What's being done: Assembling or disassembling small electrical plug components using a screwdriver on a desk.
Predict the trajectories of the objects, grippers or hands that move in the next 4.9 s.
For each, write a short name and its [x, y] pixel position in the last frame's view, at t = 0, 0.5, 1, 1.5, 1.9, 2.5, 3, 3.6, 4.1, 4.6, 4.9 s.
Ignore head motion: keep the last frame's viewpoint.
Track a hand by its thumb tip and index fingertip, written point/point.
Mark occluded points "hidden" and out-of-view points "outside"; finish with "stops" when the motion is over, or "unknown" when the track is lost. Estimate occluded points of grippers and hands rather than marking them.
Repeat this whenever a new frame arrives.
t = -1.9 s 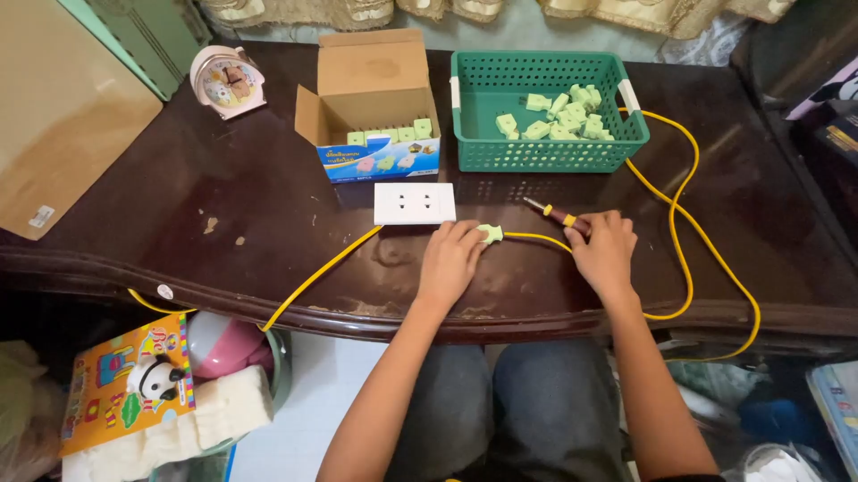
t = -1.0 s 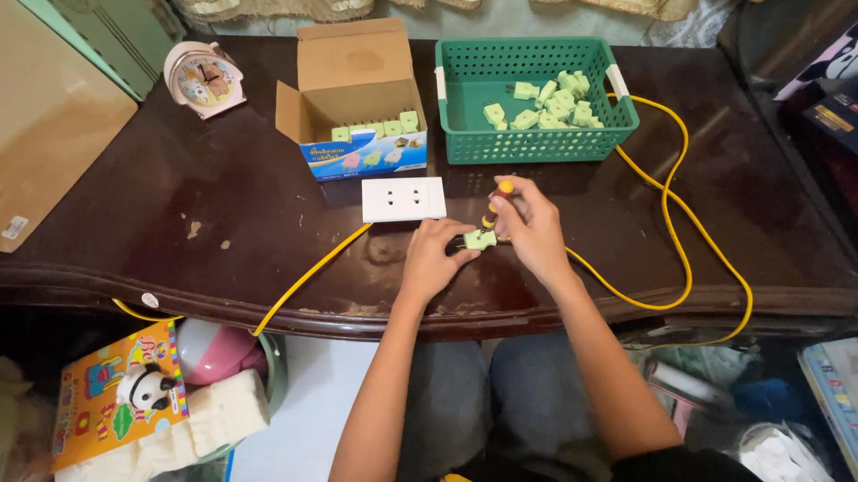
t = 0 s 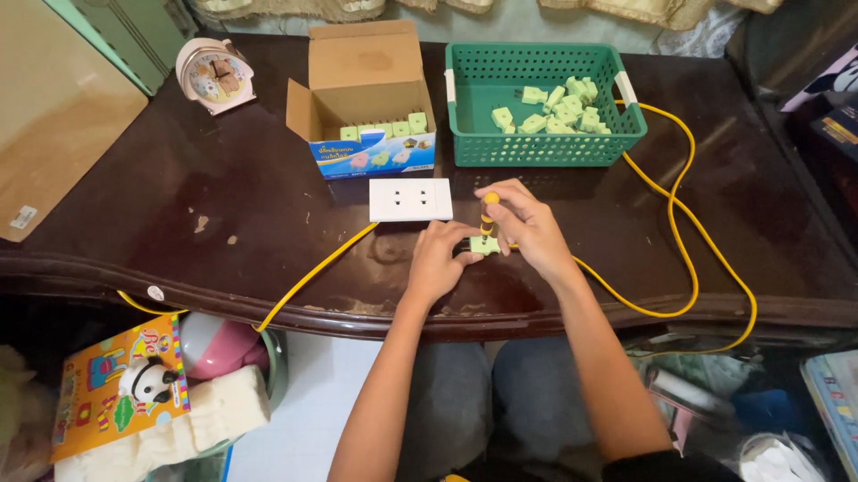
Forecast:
red and yellow screwdriver: [488, 214] [493, 215] [499, 212] [498, 215] [496, 217] [495, 218] [495, 213] [496, 214] [495, 211] [506, 199] [498, 207]
left hand: [480, 255]/[482, 235] [482, 255]/[484, 234] [481, 257]/[483, 234] [480, 254]/[481, 232] [481, 255]/[480, 231] [481, 256]/[478, 229] [480, 256]/[476, 228] [479, 256]/[475, 227] [480, 256]/[475, 228] [480, 256]/[472, 218] [480, 256]/[468, 211]
right hand: [492, 205]/[479, 196] [493, 200]/[504, 192] [518, 194]/[505, 181] [512, 199]/[503, 190] [494, 207]/[508, 192] [491, 205]/[509, 189] [511, 190]/[502, 179] [504, 196]/[502, 180] [514, 191]/[507, 173] [515, 184]/[519, 177] [504, 193]/[508, 186]

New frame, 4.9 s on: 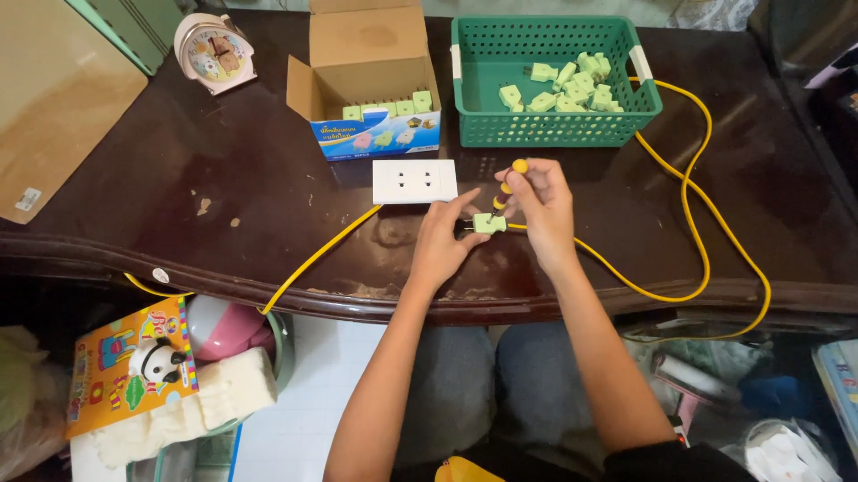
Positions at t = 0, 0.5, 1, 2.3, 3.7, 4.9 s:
red and yellow screwdriver: [507, 187] [506, 189] [512, 184] [508, 193] [537, 189] [556, 194]
light green plug casing half: [489, 224] [489, 225] [488, 223] [487, 224] [491, 247] [479, 238]
left hand: [488, 238]/[476, 192] [487, 238]/[477, 193] [487, 239]/[477, 192] [485, 237]/[477, 192] [509, 255]/[485, 216] [482, 255]/[471, 233]
right hand: [512, 173]/[517, 166] [512, 176]/[516, 169] [521, 169]/[524, 162] [511, 178]/[506, 169] [547, 184]/[547, 175] [505, 240]/[510, 230]

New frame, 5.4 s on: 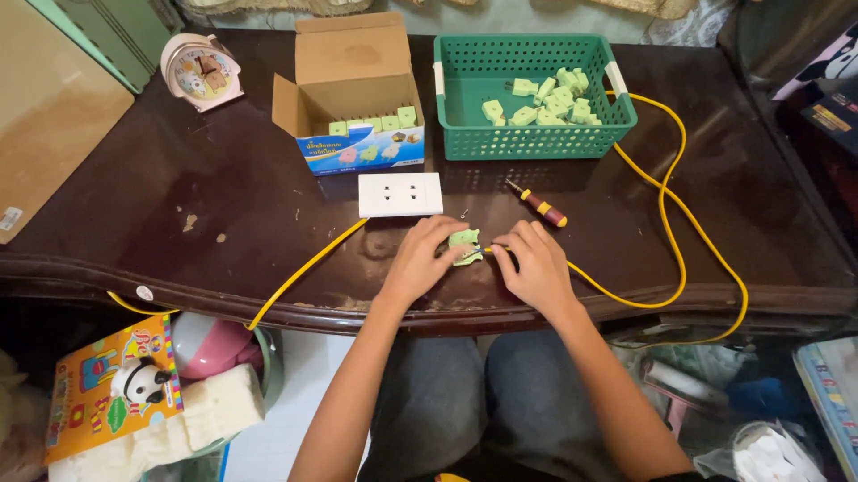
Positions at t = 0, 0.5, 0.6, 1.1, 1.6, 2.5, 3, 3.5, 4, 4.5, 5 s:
red and yellow screwdriver: [539, 206] [539, 206] [539, 206] [539, 206] [539, 206] [539, 206] [532, 201] [495, 219] [479, 234] stops
yellow power cable: [684, 274] [683, 273] [681, 272] [680, 271] [681, 273] [699, 279] stops
brass plug prong: hidden hidden hidden hidden [450, 233] [428, 229] [431, 228] [438, 216] [439, 215] [449, 217] [452, 221]
left hand: [468, 250]/[471, 228] [479, 269]/[466, 227] [479, 268]/[464, 225] [469, 256]/[461, 235] [453, 236]/[456, 232] [422, 230]/[422, 231] [426, 229]/[426, 231] [432, 220]/[431, 211] [435, 218]/[430, 206] [447, 225]/[442, 214] [454, 230]/[450, 218]
right hand: [493, 247]/[498, 247] [497, 239]/[506, 245] [494, 234]/[503, 241] [499, 233]/[506, 240] [505, 232]/[509, 241] [562, 202]/[561, 198] [521, 211]/[539, 202] [488, 227]/[496, 209] [468, 242]/[477, 228] [470, 238]/[477, 226] [466, 245]/[479, 213]

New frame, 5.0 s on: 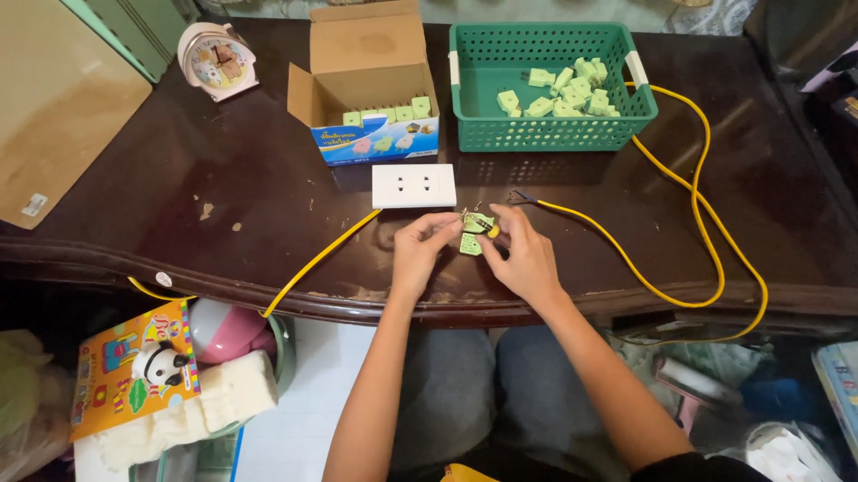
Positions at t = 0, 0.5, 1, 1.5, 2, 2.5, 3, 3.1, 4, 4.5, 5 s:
right hand: [476, 240]/[490, 208] [482, 235]/[498, 225] [486, 230]/[489, 217] [481, 237]/[497, 220] [482, 235]/[495, 225] [484, 231]/[490, 221] [480, 235]/[489, 218] [477, 238]/[491, 215] [480, 236]/[489, 225] [477, 236]/[489, 217] [480, 242]/[499, 231]

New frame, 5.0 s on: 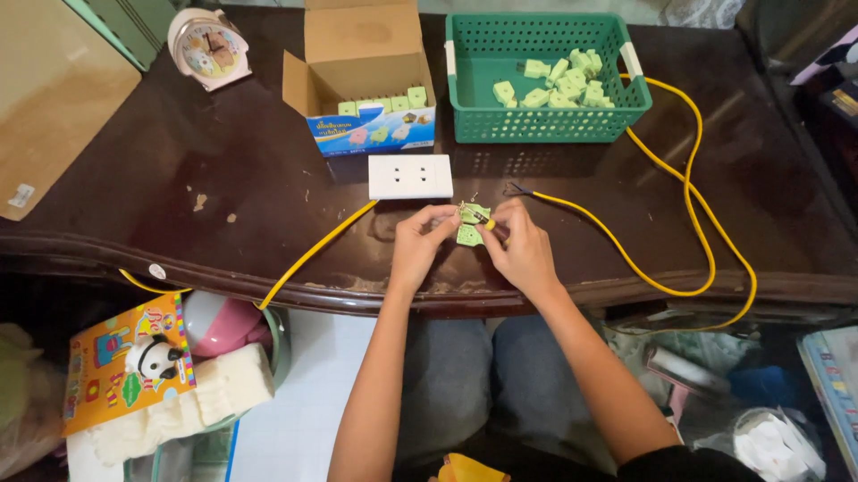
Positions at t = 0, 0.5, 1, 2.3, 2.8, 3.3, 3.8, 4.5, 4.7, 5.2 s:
right hand: [478, 230]/[496, 219] [478, 222]/[488, 211] [472, 229]/[484, 206] [474, 231]/[490, 204] [476, 229]/[487, 217] [481, 221]/[482, 212] [477, 231]/[491, 219] [484, 222]/[483, 220] [475, 237]/[490, 220] [479, 233]/[489, 227]

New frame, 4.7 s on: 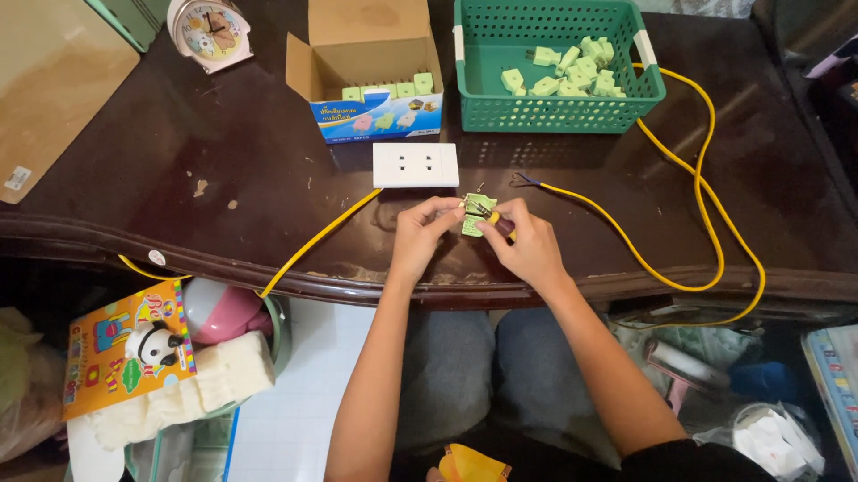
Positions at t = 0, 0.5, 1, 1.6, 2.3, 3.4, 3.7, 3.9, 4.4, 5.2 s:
brass plug prong: [464, 202] [464, 204] [466, 208] hidden hidden [441, 207] stops
left hand: [467, 214]/[465, 202] [465, 215]/[465, 203] [470, 218]/[469, 203] [458, 217]/[468, 216] [455, 211]/[461, 223] unknown
right hand: [481, 229]/[497, 212] [484, 225]/[495, 219] [479, 222]/[510, 211] [478, 219]/[510, 210] [479, 219]/[507, 209] [478, 217]/[508, 210] [478, 218]/[507, 212] [477, 218]/[506, 210] [478, 216]/[505, 211] [485, 211]/[506, 198]

